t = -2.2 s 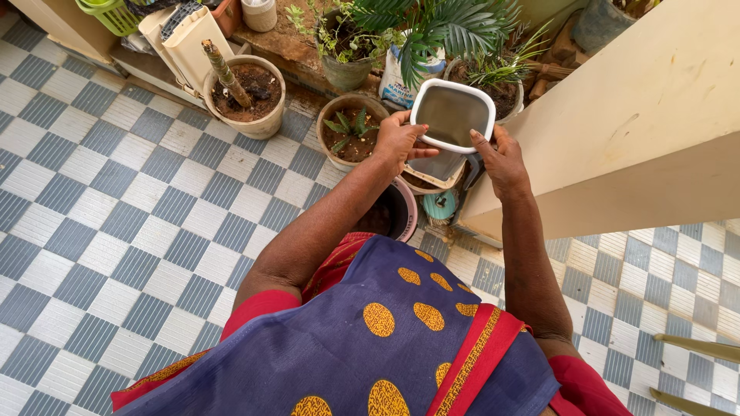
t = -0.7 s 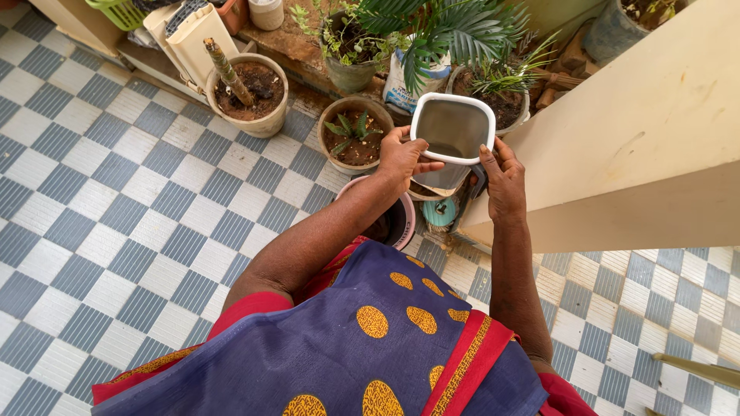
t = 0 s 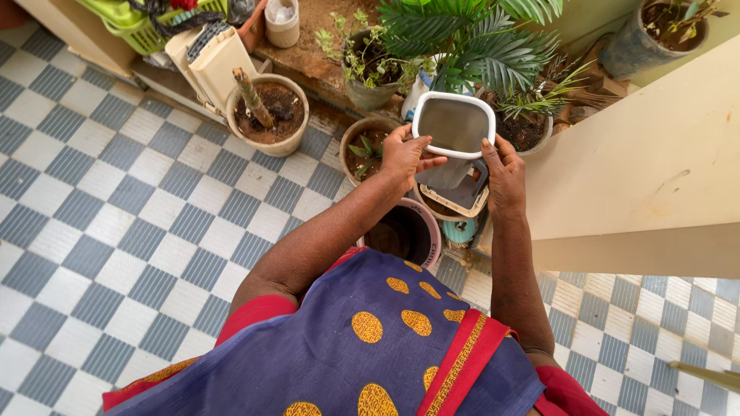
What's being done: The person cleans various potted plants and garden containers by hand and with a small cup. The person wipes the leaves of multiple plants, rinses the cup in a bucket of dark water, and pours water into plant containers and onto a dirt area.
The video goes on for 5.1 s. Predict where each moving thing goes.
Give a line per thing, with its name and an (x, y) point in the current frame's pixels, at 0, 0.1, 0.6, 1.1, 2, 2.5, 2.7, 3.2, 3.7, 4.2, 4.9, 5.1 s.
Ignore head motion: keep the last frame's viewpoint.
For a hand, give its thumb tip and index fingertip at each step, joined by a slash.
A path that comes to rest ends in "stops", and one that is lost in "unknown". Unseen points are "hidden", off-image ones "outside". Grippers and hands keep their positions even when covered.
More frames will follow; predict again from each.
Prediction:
grey plastic mug with white rim: (452, 135) (443, 122) (418, 82) (424, 30) outside outside outside outside outside outside outside outside
left hand: (427, 136)/(421, 126) (419, 124)/(413, 114) (393, 77)/(392, 72) (397, 25)/(397, 24) outside outside outside outside outside outside outside outside
right hand: (486, 142)/(485, 133) (478, 129)/(476, 120) (449, 77)/(450, 71) (455, 21)/(455, 20) outside outside outside outside outside outside outside outside

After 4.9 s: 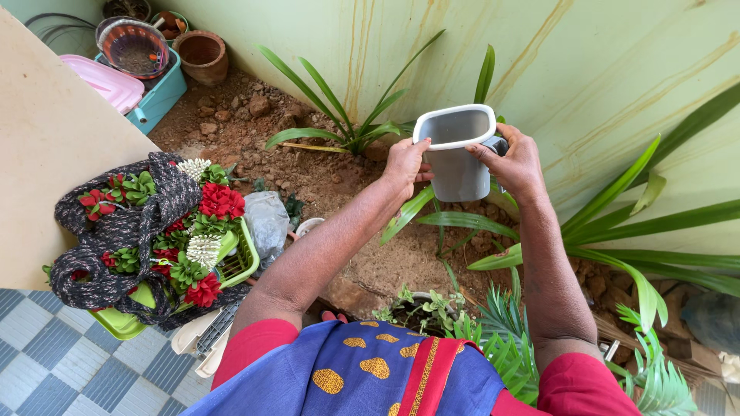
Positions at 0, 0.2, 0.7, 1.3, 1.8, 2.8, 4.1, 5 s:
grey plastic mug with white rim: (458, 151) (455, 140) (443, 94) (437, 62) (444, 57) (439, 59) (433, 61) (439, 71)
left hand: (428, 140)/(431, 145) (425, 127)/(429, 135) (404, 91)/(412, 91) (395, 54)/(400, 60) (400, 44)/(402, 50) (392, 40)/(392, 49) (390, 47)/(388, 63) (397, 50)/(395, 65)
right hand: (469, 148)/(482, 130) (466, 131)/(479, 115) (446, 70)/(461, 61) (424, 40)/(448, 9) (437, 31)/(462, 8) (436, 30)/(457, 20) (420, 30)/(439, 28) (430, 32)/(445, 36)

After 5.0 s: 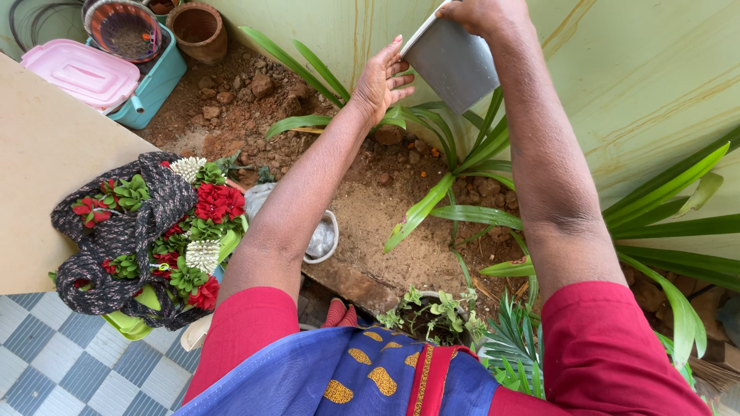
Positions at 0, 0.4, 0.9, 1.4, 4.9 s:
grey plastic mug with white rim: (450, 59) (448, 53) (462, 64) (449, 51) (452, 32)
left hand: (397, 39)/(399, 51) (395, 35)/(395, 42) (406, 46)/(408, 54) (397, 38)/(395, 42) (403, 19)/(402, 12)
right hand: (440, 11)/(459, 13) (436, 8)/(454, 5) (454, 23)/(479, 14) (436, 2)/outside unknown

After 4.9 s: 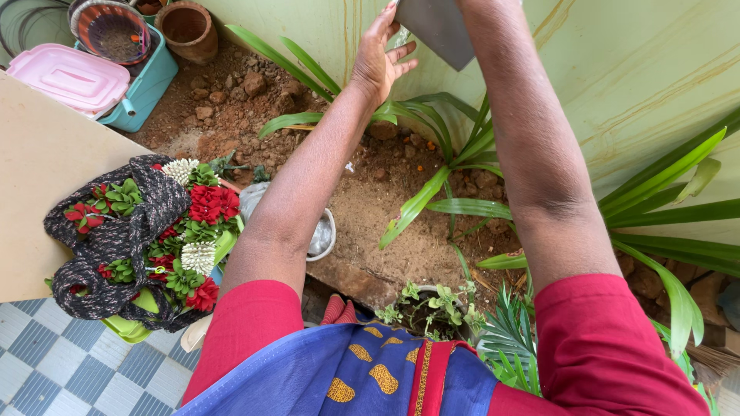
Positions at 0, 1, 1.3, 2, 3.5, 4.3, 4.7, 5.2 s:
grey plastic mug with white rim: (439, 23) (425, 12) (434, 30) (467, 149) outside outside outside outside
left hand: (388, 11)/(388, 4) (385, 19)/(383, 20) (389, 17)/(384, 11) (436, 115)/(436, 98) outside outside outside outside

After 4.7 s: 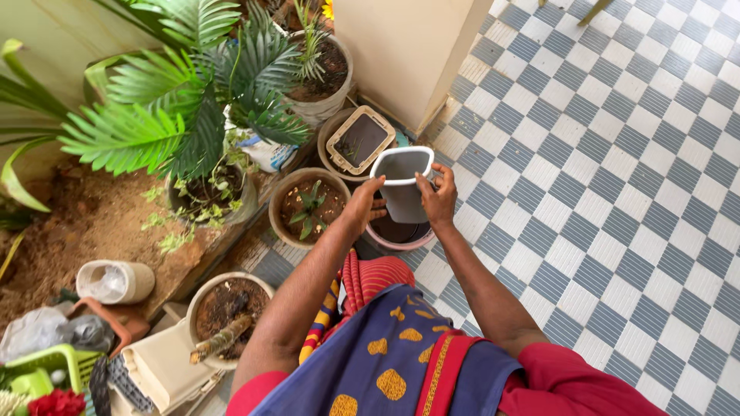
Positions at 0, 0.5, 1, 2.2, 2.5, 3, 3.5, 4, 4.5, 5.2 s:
grey plastic mug with white rim: (404, 183) (404, 194) (416, 195) (393, 211) (391, 213) (388, 214) (403, 210) (406, 180) (400, 168) (357, 164)
left hand: (380, 178)/(381, 178) (386, 191)/(379, 193) (400, 198)/(391, 200) (392, 211)/(392, 214) (391, 213)/(390, 218) (386, 212)/(383, 220) (389, 215)/(389, 215) (391, 189)/(387, 186) (388, 178)/(386, 176) (341, 179)/(334, 183)
right hand: (417, 175)/(431, 166) (415, 189)/(428, 179) (423, 193)/(434, 185) (396, 214)/(399, 213) (393, 216)/(395, 215) (394, 215)/(396, 216) (419, 215)/(421, 217) (433, 181)/(436, 177) (422, 188)/(418, 163) (383, 167)/(374, 149)

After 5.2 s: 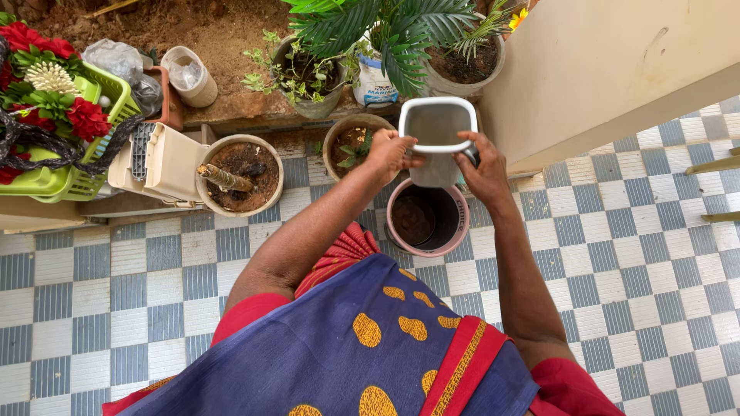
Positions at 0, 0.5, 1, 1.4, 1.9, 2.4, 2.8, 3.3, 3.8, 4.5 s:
grey plastic mug with white rim: (437, 138) (391, 50) outside outside outside outside outside outside outside outside
left hand: (413, 139)/(404, 138) (365, 62)/(366, 68) (325, 5)/(333, 15) outside/(326, 6) outside outside outside outside outside outside
right hand: (456, 155)/(462, 135) (408, 57)/(405, 33) outside outside outside outside outside outside outside outside

